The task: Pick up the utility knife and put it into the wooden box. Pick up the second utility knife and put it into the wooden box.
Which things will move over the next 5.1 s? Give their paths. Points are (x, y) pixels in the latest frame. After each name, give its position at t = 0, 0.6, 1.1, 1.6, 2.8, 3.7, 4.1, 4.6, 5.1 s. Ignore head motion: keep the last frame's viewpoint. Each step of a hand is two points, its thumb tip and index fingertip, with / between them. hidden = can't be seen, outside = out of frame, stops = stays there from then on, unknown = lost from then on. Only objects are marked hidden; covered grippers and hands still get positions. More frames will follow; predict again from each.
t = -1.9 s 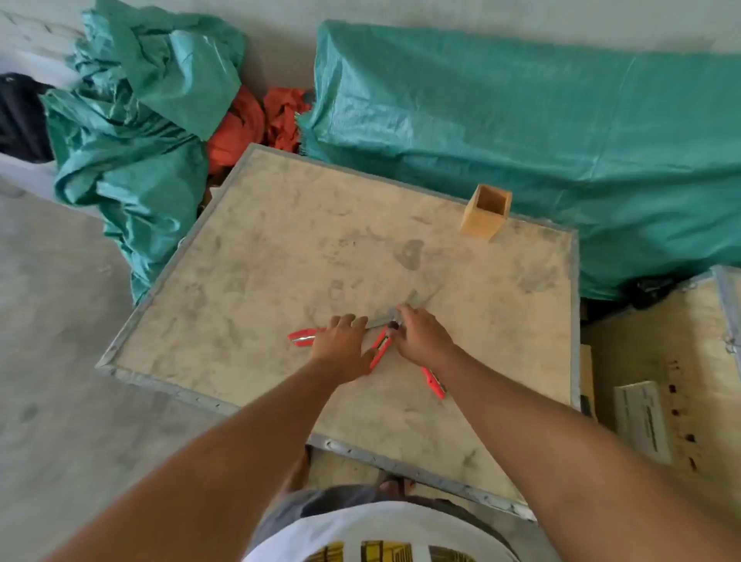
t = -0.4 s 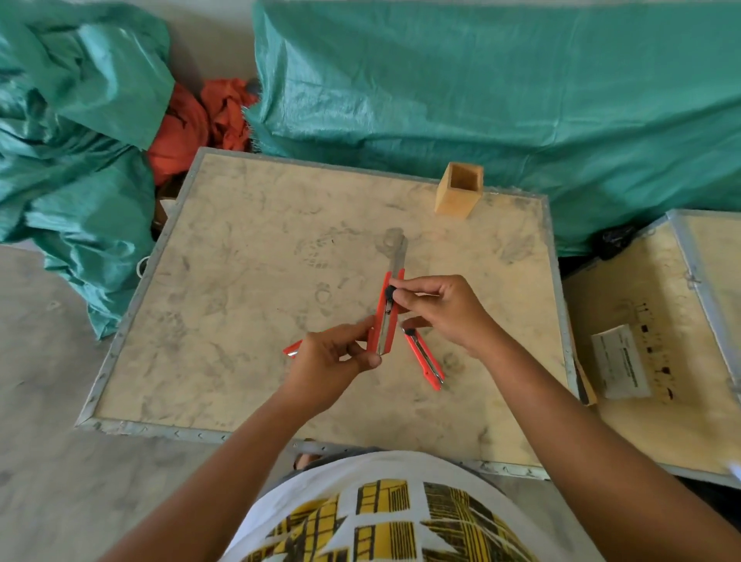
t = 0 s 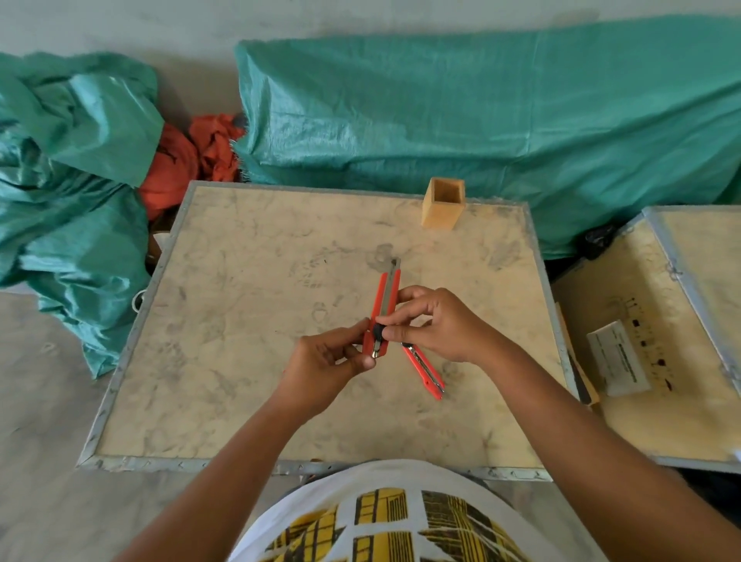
red utility knife: (383, 311) (392, 299) (398, 285) (436, 239) (450, 191) stops
red utility knife: (314, 366) (314, 366) (314, 366) (314, 366) (314, 366) (314, 366) (329, 361) (333, 360) (363, 337)
left hand: (370, 361)/(368, 322) (379, 357)/(374, 315) (387, 343)/(385, 299) (420, 284)/(420, 252) (443, 212)/(433, 173) (333, 330)/(329, 308) (303, 374)/(310, 356) (312, 374)/(315, 354) (339, 374)/(349, 333)
right hand: (382, 333)/(374, 317) (384, 326)/(382, 307) (388, 314)/(394, 303) (438, 244)/(435, 223) (459, 188)/(455, 178) (362, 323)/(360, 312) (336, 361)/(343, 342) (343, 341)/(345, 336) (367, 306)/(365, 295)

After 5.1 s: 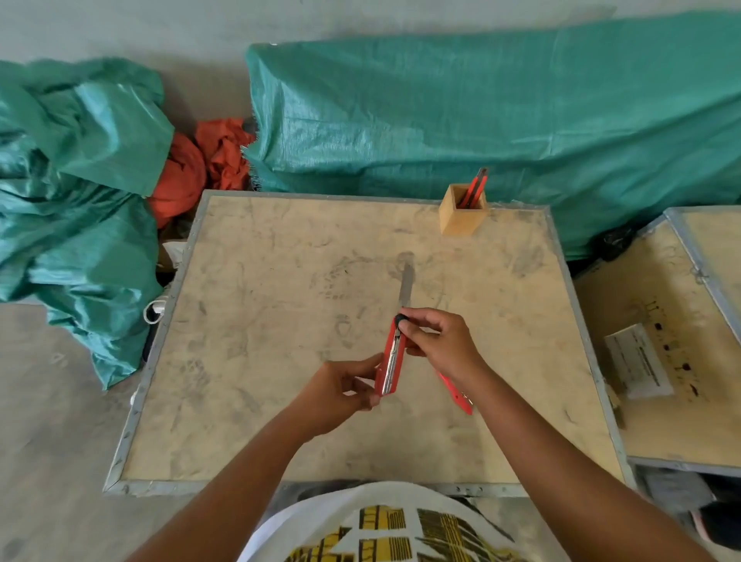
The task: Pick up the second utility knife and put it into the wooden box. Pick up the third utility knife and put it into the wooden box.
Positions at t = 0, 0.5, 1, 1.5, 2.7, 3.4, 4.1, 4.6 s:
red utility knife: (393, 352) (427, 327) (438, 312) (451, 304) (487, 172) (463, 190) stops
red utility knife: (455, 392) (455, 392) (455, 392) (455, 392) (455, 392) (455, 392) (455, 392) (444, 373)
left hand: (376, 397)/(385, 353) (421, 382)/(434, 342) (430, 373)/(440, 333) (441, 364)/(452, 321) (474, 211)/(480, 183) (462, 211)/(461, 186) (449, 319)/(435, 298) (469, 393)/(446, 371)
right hand: (402, 324)/(398, 312) (441, 336)/(430, 323) (441, 347)/(445, 335) (454, 338)/(453, 314) (491, 182)/(490, 168) (479, 197)/(472, 184) (469, 301)/(462, 292) (444, 359)/(428, 346)

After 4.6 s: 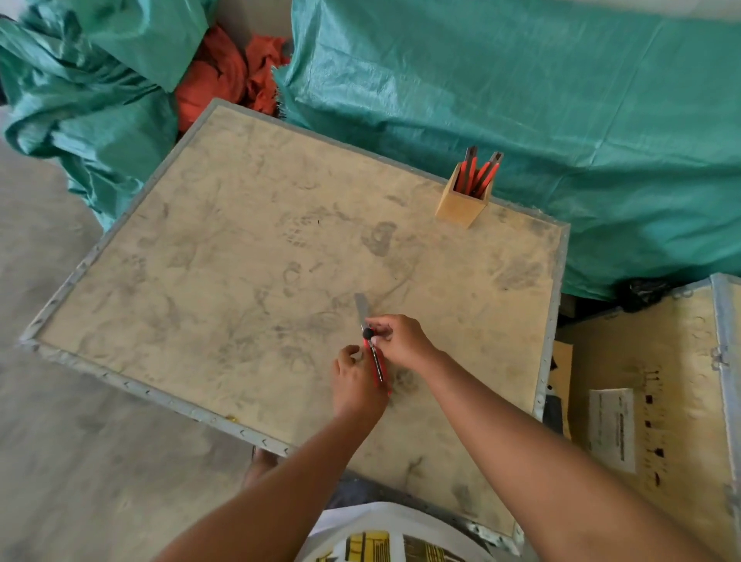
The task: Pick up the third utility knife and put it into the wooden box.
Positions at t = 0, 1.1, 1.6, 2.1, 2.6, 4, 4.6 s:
red utility knife: (375, 357) (362, 326) (335, 284) (336, 270) (354, 273) (491, 171) (482, 182)
left hand: (385, 383)/(374, 355) (348, 355)/(356, 325) (304, 320)/(318, 284) (297, 307)/(313, 270) (314, 316)/(335, 276) (466, 192)/(456, 155) (475, 187)/(477, 169)
right hand: (376, 341)/(367, 323) (363, 321)/(357, 306) (321, 315)/(313, 290) (305, 301)/(303, 277) (324, 307)/(334, 292) (496, 176)/(498, 157) (491, 187)/(496, 170)

